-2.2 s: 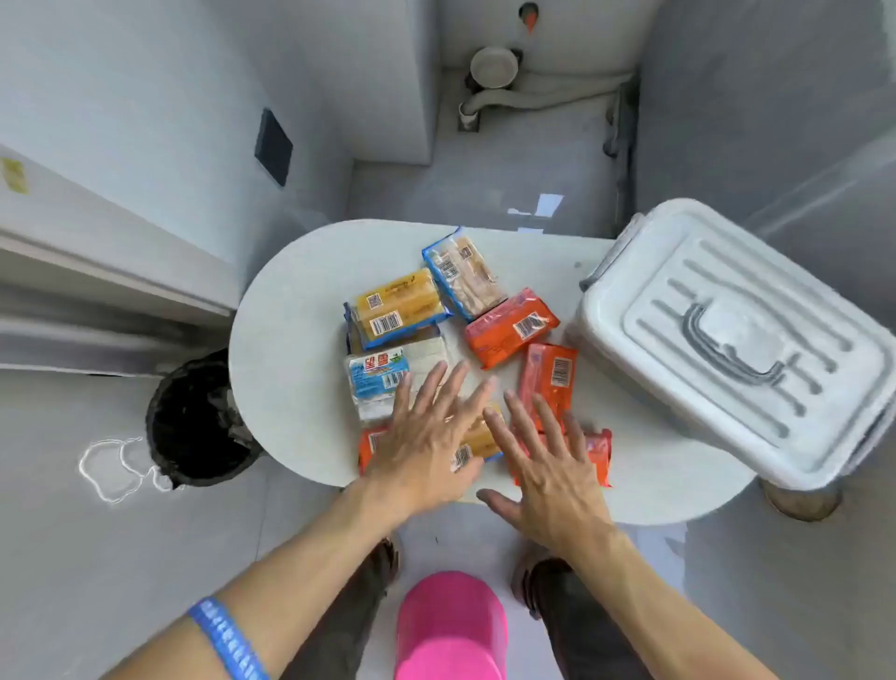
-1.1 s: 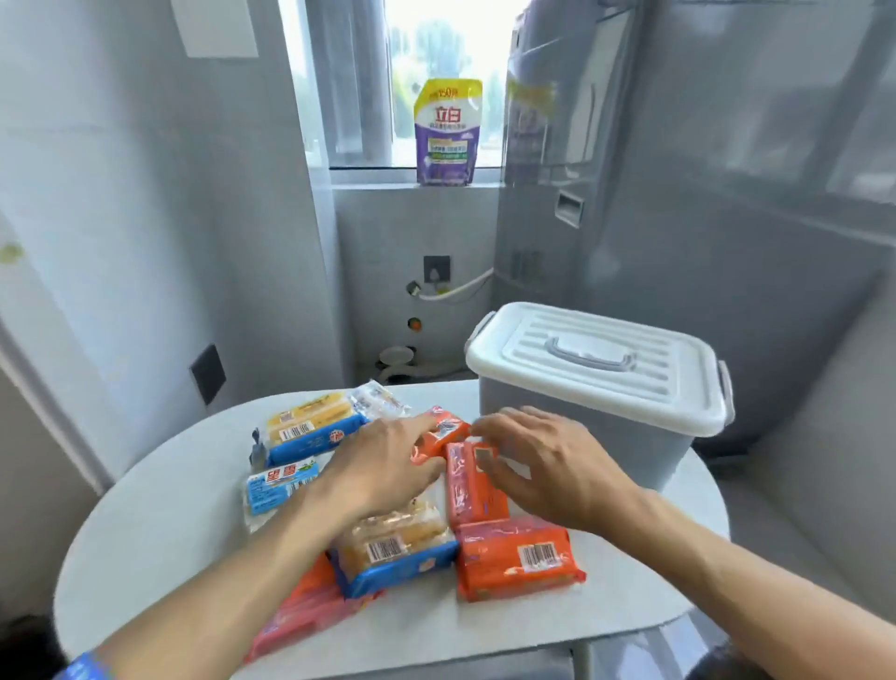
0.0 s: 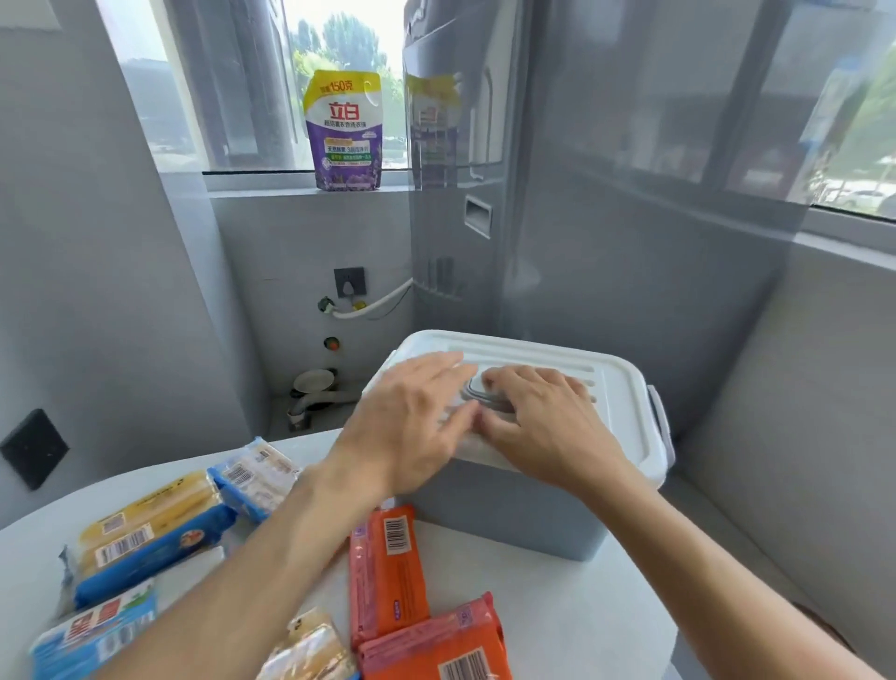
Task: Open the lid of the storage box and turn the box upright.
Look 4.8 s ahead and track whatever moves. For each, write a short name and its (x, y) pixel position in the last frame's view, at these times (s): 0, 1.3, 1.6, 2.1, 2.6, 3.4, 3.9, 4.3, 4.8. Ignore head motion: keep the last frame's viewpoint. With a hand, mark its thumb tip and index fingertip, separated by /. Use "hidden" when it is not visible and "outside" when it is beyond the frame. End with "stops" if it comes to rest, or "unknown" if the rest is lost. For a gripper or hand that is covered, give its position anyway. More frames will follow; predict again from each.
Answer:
white box lid with handle: (515, 397) (518, 396) (515, 397) (516, 395) (512, 373) (642, 423) (523, 479) (561, 544) (561, 544)
blue plastic storage box: (507, 502) (507, 502) (507, 502) (507, 502) (507, 502) (323, 269) (376, 317) (518, 394) (544, 424)
left hand: (462, 392)/(468, 371) (409, 412)/(396, 380) (415, 411)/(396, 376) (416, 413)/(396, 381) (410, 393)/(349, 324) (323, 329)/(319, 311) (362, 365)/(361, 348) (495, 422)/(498, 410) (447, 405)/(454, 344)
right hand: (477, 403)/(478, 386) (470, 421)/(493, 402) (467, 462)/(502, 406) (463, 473)/(508, 411) (472, 432)/(519, 370) (589, 461)/(636, 411) (508, 518)/(529, 466) (699, 358)/(684, 356) (594, 455)/(587, 448)

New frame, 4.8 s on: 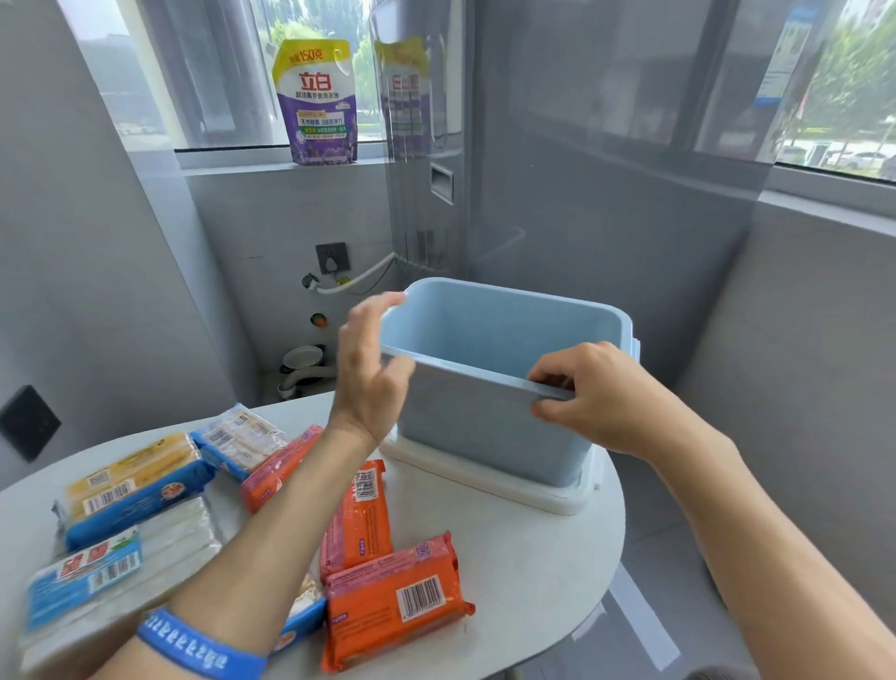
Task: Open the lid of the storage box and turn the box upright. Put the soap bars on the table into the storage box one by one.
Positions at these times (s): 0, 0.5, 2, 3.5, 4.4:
white box lid with handle: (490, 477) (488, 479) (456, 468) stops
orange wrapped soap bar: (358, 519) (358, 519) (298, 448) (449, 368) hidden
orange wrapped soap bar: (395, 599) (395, 599) (432, 511) (541, 385) hidden
orange wrapped soap bar: (283, 468) (283, 468) (283, 468) (283, 468) (239, 491)
yellow soap in blue wrapper: (133, 487) (133, 487) (133, 487) hidden (87, 490)
left hand: (402, 360)/(408, 302) (387, 427)/(397, 404) (289, 422)/(347, 426) (427, 385)/(430, 389) (198, 474)/(226, 434)
right hand: (536, 400)/(531, 395) (642, 398)/(612, 425) (435, 496)/(404, 526) (559, 380)/(560, 382) (297, 465)/(261, 454)

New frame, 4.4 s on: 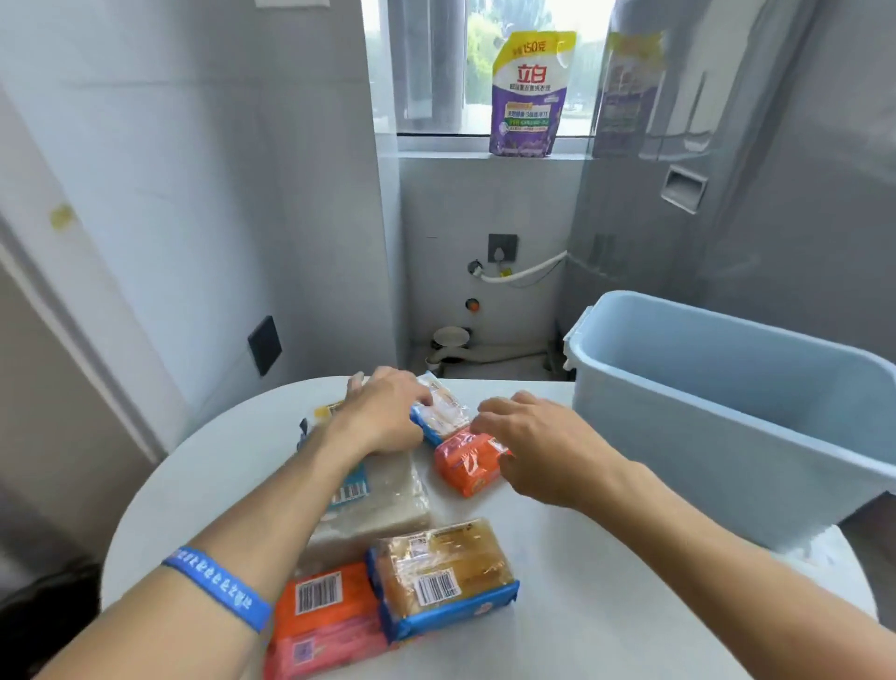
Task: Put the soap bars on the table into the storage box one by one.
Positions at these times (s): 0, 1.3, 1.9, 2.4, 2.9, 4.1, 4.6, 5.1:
orange wrapped soap bar: (470, 460) (774, 323) (702, 416) (716, 415) stops
yellow soap in blue wrapper: (330, 416) (645, 299) (649, 381) (633, 376) stops
yellow soap in blue wrapper: (308, 432) (308, 432) (308, 432) (308, 432) (360, 438) (459, 337) (708, 319) (696, 395)
pale soap in blue wrapper: (438, 408) (438, 408) (438, 408) (438, 408) (438, 408) (562, 340) (813, 356) (789, 437)
left hand: (410, 428)/(431, 399) (681, 290)/(652, 293) (638, 364)/(634, 353) (584, 325)/(599, 321) (380, 449)/(363, 437) (457, 302)/(512, 310) (747, 284)/(734, 295) (696, 395)/(697, 363)
right hand: (506, 448)/(472, 428) (761, 281)/(773, 289) (731, 402)/(721, 397) (696, 344)/(696, 350) (448, 411)/(443, 394) (556, 329)/(540, 325) (781, 320)/(817, 306) (786, 418)/(778, 409)

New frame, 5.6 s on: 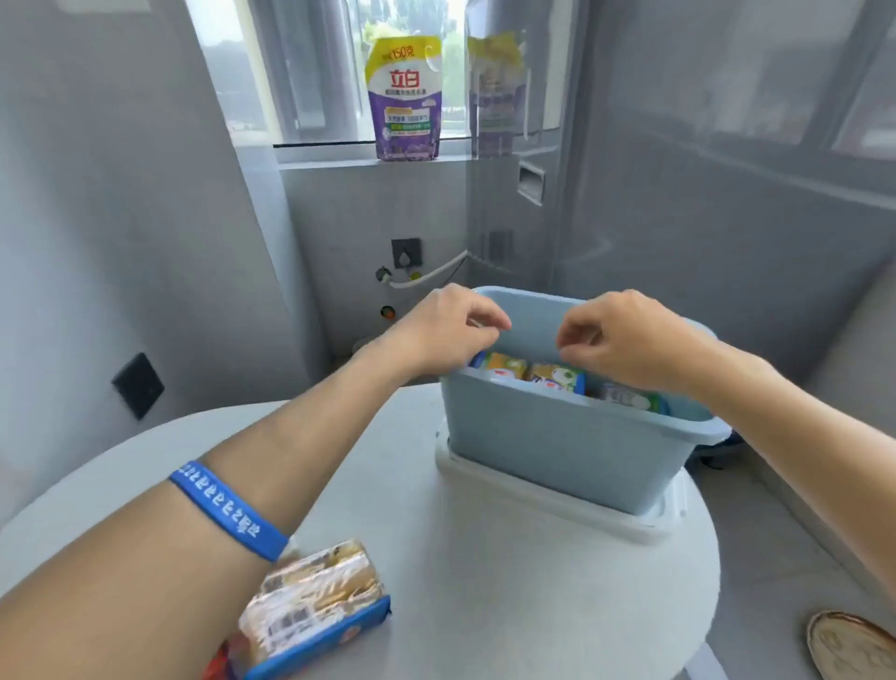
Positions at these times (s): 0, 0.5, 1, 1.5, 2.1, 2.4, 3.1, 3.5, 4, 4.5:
orange wrapped soap bar: (218, 665) (218, 665) (277, 645) (278, 673) (512, 316) (509, 352) (480, 354) stops
yellow soap in blue wrapper: (311, 607) (294, 612) (365, 546) (414, 485) (623, 345) (624, 378) (554, 381) (631, 382) stops
white soap in clear wrapper: (258, 543) (258, 543) (258, 543) (258, 543) (258, 543) (258, 543) (258, 543) (258, 543) (300, 564) (563, 301)
left hand: (491, 338)/(511, 335) (236, 586)/(241, 496) outside/(241, 620) (321, 649)/(340, 564) (538, 304)/(525, 287) (522, 338)/(527, 307) (472, 348)/(487, 336) (205, 401)/(223, 386) (205, 402)/(229, 406) (462, 343)/(472, 337)
right hand: (571, 352)/(566, 356) (311, 672)/(276, 575) (335, 584)/(342, 534) (398, 438)/(383, 455) (595, 317)/(622, 298) (611, 362)/(619, 348) (569, 376)/(546, 378) (258, 587)/(227, 500) (224, 620)/(263, 523) (540, 269)/(588, 255)

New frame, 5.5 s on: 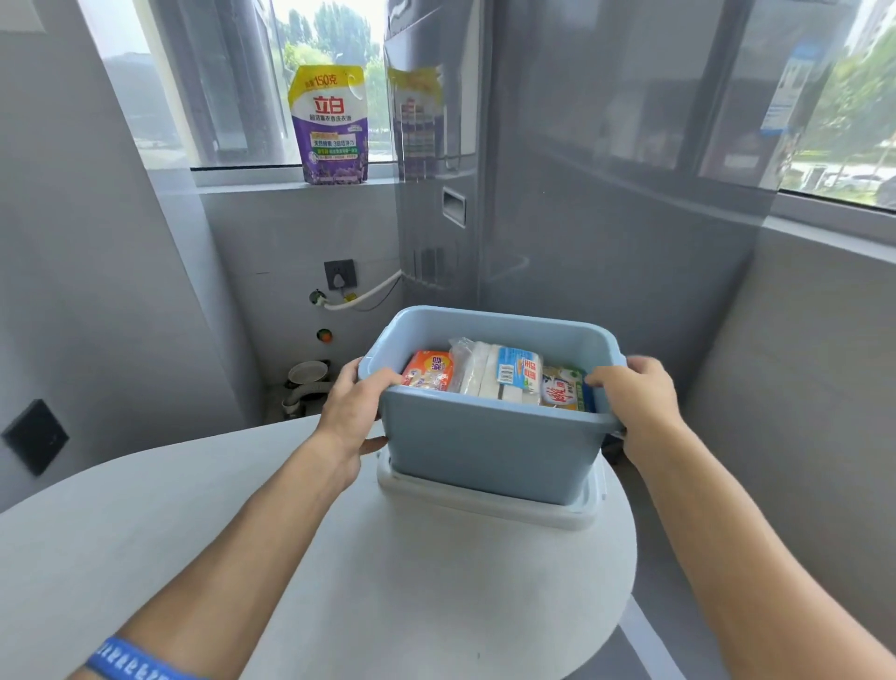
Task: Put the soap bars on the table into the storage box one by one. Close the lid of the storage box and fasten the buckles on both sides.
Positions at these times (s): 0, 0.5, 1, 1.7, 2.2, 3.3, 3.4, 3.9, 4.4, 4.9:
white box lid with handle: (487, 505) (487, 505) (487, 505) (490, 463) (517, 458) (188, 462) (175, 460) (241, 433) (257, 433) (252, 434)
blue plastic storage box: (490, 407) (459, 382) (256, 469) (243, 484) (250, 480) (263, 536) (263, 534) (317, 519) stops
left hand: (399, 379)/(389, 364) (348, 370)/(339, 350) (93, 495)/(91, 482) (283, 500)/(256, 493) (294, 493)/(277, 488) (32, 439)/(98, 447) (42, 442)/(96, 450) (139, 446)/(140, 442) (139, 452)/(152, 476) (137, 452)/(117, 436)
right hand: (591, 381)/(604, 369) (574, 374)/(576, 348) (381, 421)/(382, 399) (484, 461)/(480, 456) (514, 460)/(519, 446) (246, 399)/(260, 409) (227, 400)/(240, 409) (367, 381)/(367, 349) (403, 391)/(430, 402) (414, 387)/(423, 384)

